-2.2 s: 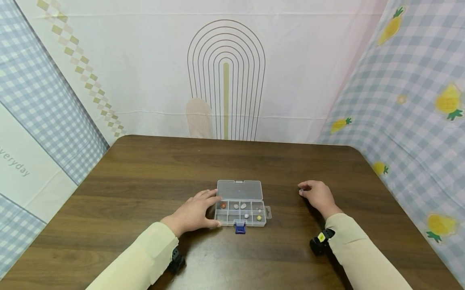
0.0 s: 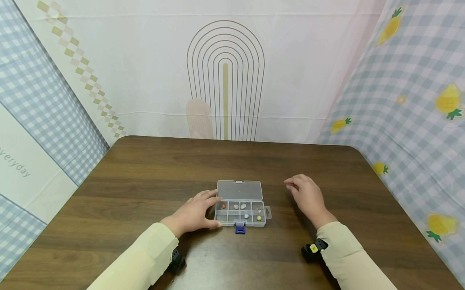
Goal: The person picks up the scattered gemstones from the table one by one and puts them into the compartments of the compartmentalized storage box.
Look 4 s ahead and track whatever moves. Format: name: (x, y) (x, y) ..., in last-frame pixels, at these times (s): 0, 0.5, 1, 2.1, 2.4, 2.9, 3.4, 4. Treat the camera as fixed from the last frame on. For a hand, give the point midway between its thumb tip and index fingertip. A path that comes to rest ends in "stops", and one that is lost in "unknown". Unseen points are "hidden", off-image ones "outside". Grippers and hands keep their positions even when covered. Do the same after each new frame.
pale lilac gemstone: (288, 186) (278, 187) (271, 188) (248, 200) (243, 204) (238, 209) (236, 213) (236, 216)
right hand: (288, 185) (278, 185) (270, 186) (248, 200) (243, 204) (238, 209) (236, 212) (234, 215)

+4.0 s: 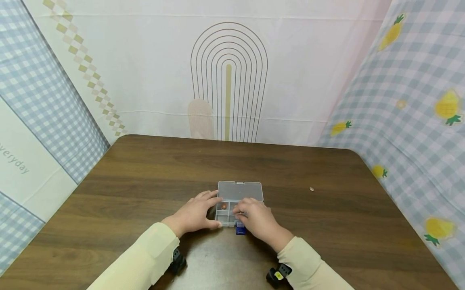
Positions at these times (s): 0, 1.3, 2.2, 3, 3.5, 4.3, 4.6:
right hand: (235, 216) (245, 202) (286, 185) (309, 182) (312, 184) (313, 188) (313, 188)

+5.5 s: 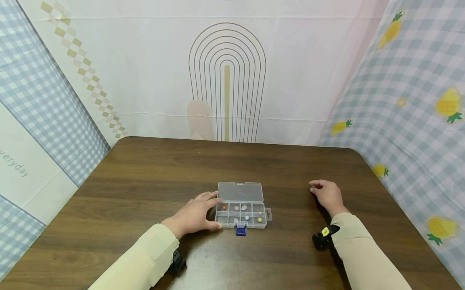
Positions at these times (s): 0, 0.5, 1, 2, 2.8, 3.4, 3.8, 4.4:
small pinkish-beige gemstone: (312, 188) (306, 186) (295, 188) (266, 198) (247, 204) (237, 209) (230, 213) hidden
right hand: (312, 186) (306, 184) (296, 187) (265, 197) (247, 205) (235, 209) (229, 213) unknown

